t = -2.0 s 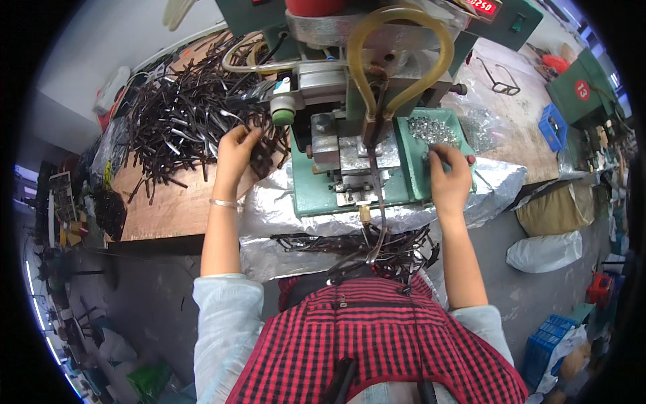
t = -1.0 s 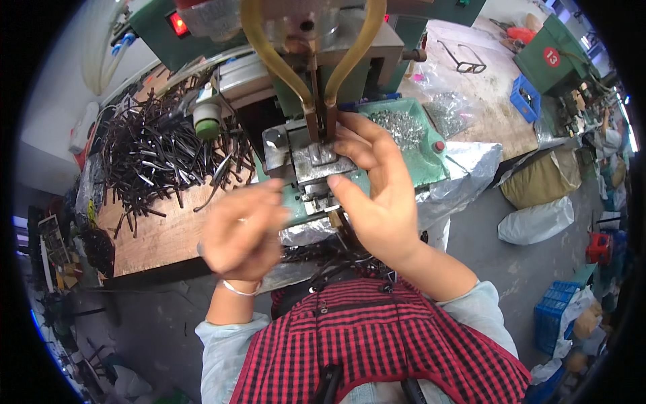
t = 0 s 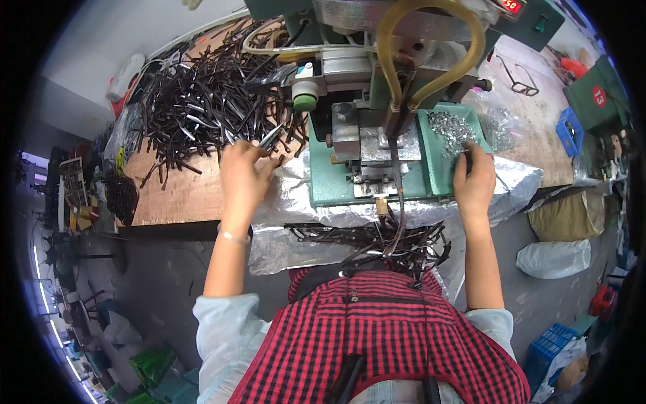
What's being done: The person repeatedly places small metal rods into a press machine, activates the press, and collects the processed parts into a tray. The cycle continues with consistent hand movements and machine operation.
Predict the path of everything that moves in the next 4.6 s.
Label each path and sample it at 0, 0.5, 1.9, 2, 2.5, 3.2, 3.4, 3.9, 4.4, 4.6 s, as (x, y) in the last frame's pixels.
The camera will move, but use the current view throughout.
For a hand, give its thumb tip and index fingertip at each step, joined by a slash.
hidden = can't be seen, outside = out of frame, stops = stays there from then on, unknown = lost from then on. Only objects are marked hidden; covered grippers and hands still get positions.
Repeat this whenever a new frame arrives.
dark eyeglass temple arm: hidden hidden hidden hidden hidden hidden (244, 133) (275, 128) (374, 172) (402, 188)
left hand: (270, 160)/(263, 156) (218, 89)/(223, 83) (399, 185)/(404, 178) (397, 183)/(404, 178) (275, 161)/(266, 152) (245, 120)/(243, 115) (239, 133)/(243, 129) (265, 127)/(272, 135) (373, 184)/(370, 179) (404, 198)/(403, 191)
right hand: (463, 156)/(465, 154) (452, 150)/(452, 142) (464, 137)/(478, 109) (477, 148)/(489, 128) (450, 158)/(454, 156) (451, 148)/(450, 141) (484, 180)/(485, 173) (401, 131)/(416, 112) (411, 161)/(427, 105) (475, 133)/(488, 112)

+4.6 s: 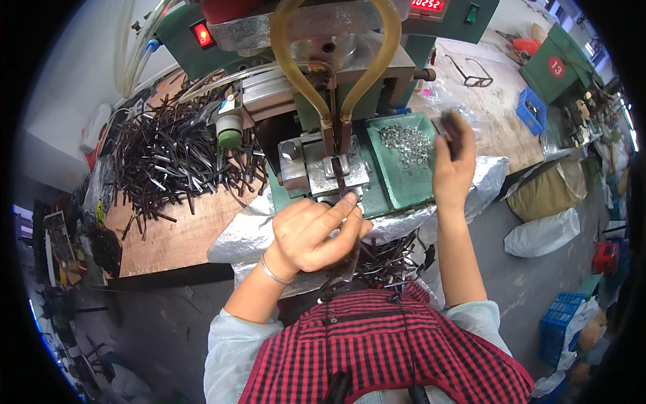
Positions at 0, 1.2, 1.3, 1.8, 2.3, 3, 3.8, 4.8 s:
dark eyeglass temple arm: hidden hidden (221, 173) (240, 170) (278, 206) (353, 215) (361, 210) (348, 212)
dark eyeglass temple arm: hidden hidden hidden hidden hidden hidden (208, 159) (212, 188)
left hand: (361, 220)/(356, 214) (252, 163)/(243, 161) (240, 181)/(230, 180) (236, 166)/(239, 174) (295, 215)/(284, 210) (356, 221)/(354, 212) (197, 140)/(199, 135) (212, 173)/(214, 167)
right hand: (426, 140)/(436, 116) (424, 171)/(424, 164) (449, 191)/(450, 184) (364, 148)/(364, 137) (342, 174)/(358, 125) (407, 169)/(411, 166) (407, 157)/(407, 149) (344, 161)/(355, 138)

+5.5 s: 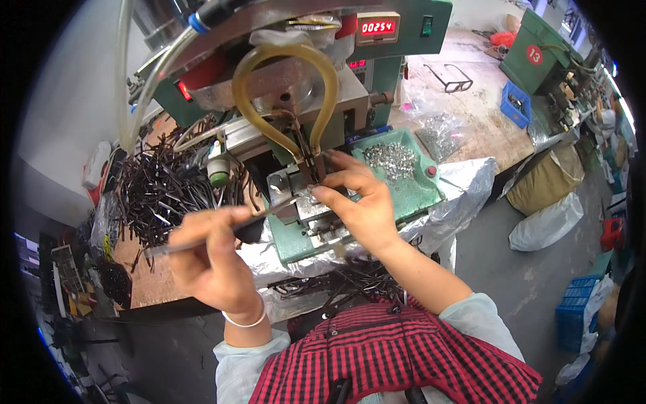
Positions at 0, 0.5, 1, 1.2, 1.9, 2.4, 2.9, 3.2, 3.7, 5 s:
dark eyeglass temple arm: (230, 226) (330, 242) (338, 230) (332, 238) (341, 239) (341, 239) (341, 239) hidden hidden hidden
dark eyeglass temple arm: hidden hidden hidden hidden hidden hidden (216, 217) (293, 235) (337, 230) (342, 238)
left hand: (219, 221)/(222, 213) (338, 242)/(338, 237) (344, 229)/(341, 229) (337, 256)/(336, 247) (216, 195)/(206, 196) (217, 212)/(220, 203) (229, 210)/(229, 209) (303, 240)/(294, 237) (342, 230)/(340, 230) (233, 201)/(233, 193)
right hand: (319, 195)/(324, 184) (390, 187)/(385, 173) (406, 186)/(406, 177) (396, 188)/(399, 184) (391, 174)/(392, 169) (435, 198)/(437, 191) (333, 182)/(345, 155) (333, 209)/(341, 159) (411, 174)/(413, 162) (438, 200)/(437, 193)

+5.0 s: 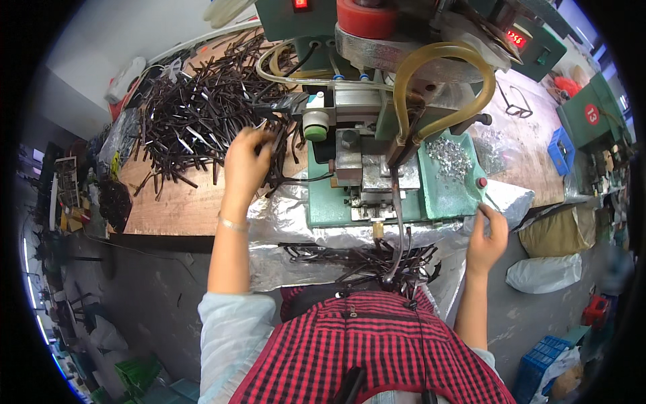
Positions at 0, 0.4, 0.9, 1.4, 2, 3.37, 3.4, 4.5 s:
dark eyeglass temple arm: (273, 143) (267, 155) (334, 209) (371, 216) (342, 227) (385, 216) (387, 219) hidden
dark eyeglass temple arm: hidden hidden hidden hidden hidden (269, 174) (263, 177) (400, 225)
left hand: (270, 147)/(272, 138) (273, 156)/(272, 153) (370, 228)/(358, 212) (392, 219)/(396, 220) (258, 124)/(253, 118) (284, 160)/(277, 150) (296, 148)/(287, 140) (316, 216)/(319, 203)
right hand: (478, 211)/(479, 204) (417, 156)/(426, 137) (397, 195)/(416, 140) (467, 180)/(470, 165) (436, 178)/(441, 172) (396, 158)/(415, 130) (396, 160)/(415, 130) (452, 186)/(456, 184)

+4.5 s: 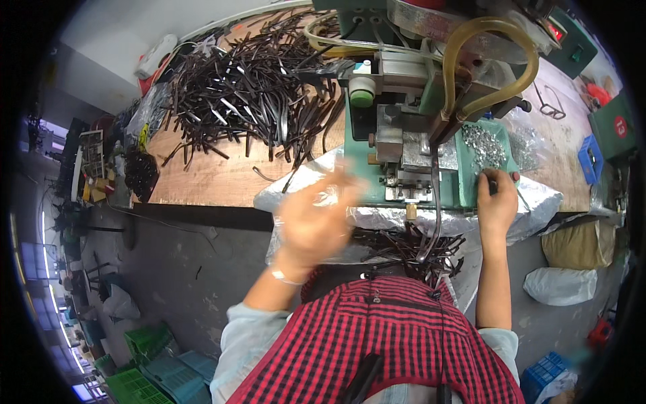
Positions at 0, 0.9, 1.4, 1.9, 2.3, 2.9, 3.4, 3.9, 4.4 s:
dark eyeglass temple arm: hidden (279, 115) (308, 135) (380, 162) (430, 199) (436, 203) stops
dark eyeglass temple arm: hidden hidden hidden hidden hidden hidden hidden (292, 126) (299, 143)
left hand: (350, 193)/(354, 179) (291, 118)/(287, 108) (302, 127)/(308, 131) (387, 162)/(386, 152) (435, 205)/(436, 199) (468, 374)/(493, 386) (312, 162)/(307, 150) (285, 123)/(298, 118) (296, 135)/(298, 131)
right hand: (485, 177)/(488, 175) (504, 191)/(505, 184) (439, 142)/(449, 129) (433, 168)/(459, 115) (499, 171)/(506, 149) (500, 169)/(502, 158) (495, 172)/(496, 163) (478, 168)/(480, 156) (435, 142)/(455, 113)

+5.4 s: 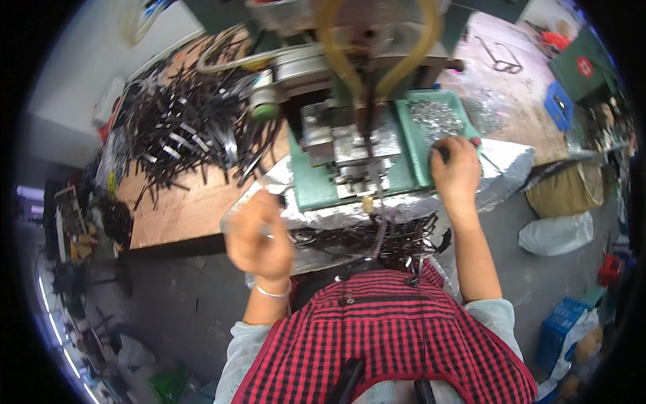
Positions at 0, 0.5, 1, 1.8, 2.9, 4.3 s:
dark eyeglass temple arm: hidden hidden hidden (241, 171) (381, 199) (381, 199)
left hand: (275, 197)/(268, 188) (234, 149)/(230, 149) (253, 140)/(246, 139) (296, 154)/(278, 143) (241, 143)/(235, 138) (254, 156)/(250, 151)
right hand: (438, 151)/(442, 148) (449, 148)/(450, 140) (466, 169)/(467, 160) (378, 164)/(394, 98) (447, 140)/(447, 132) (370, 136)/(391, 93)

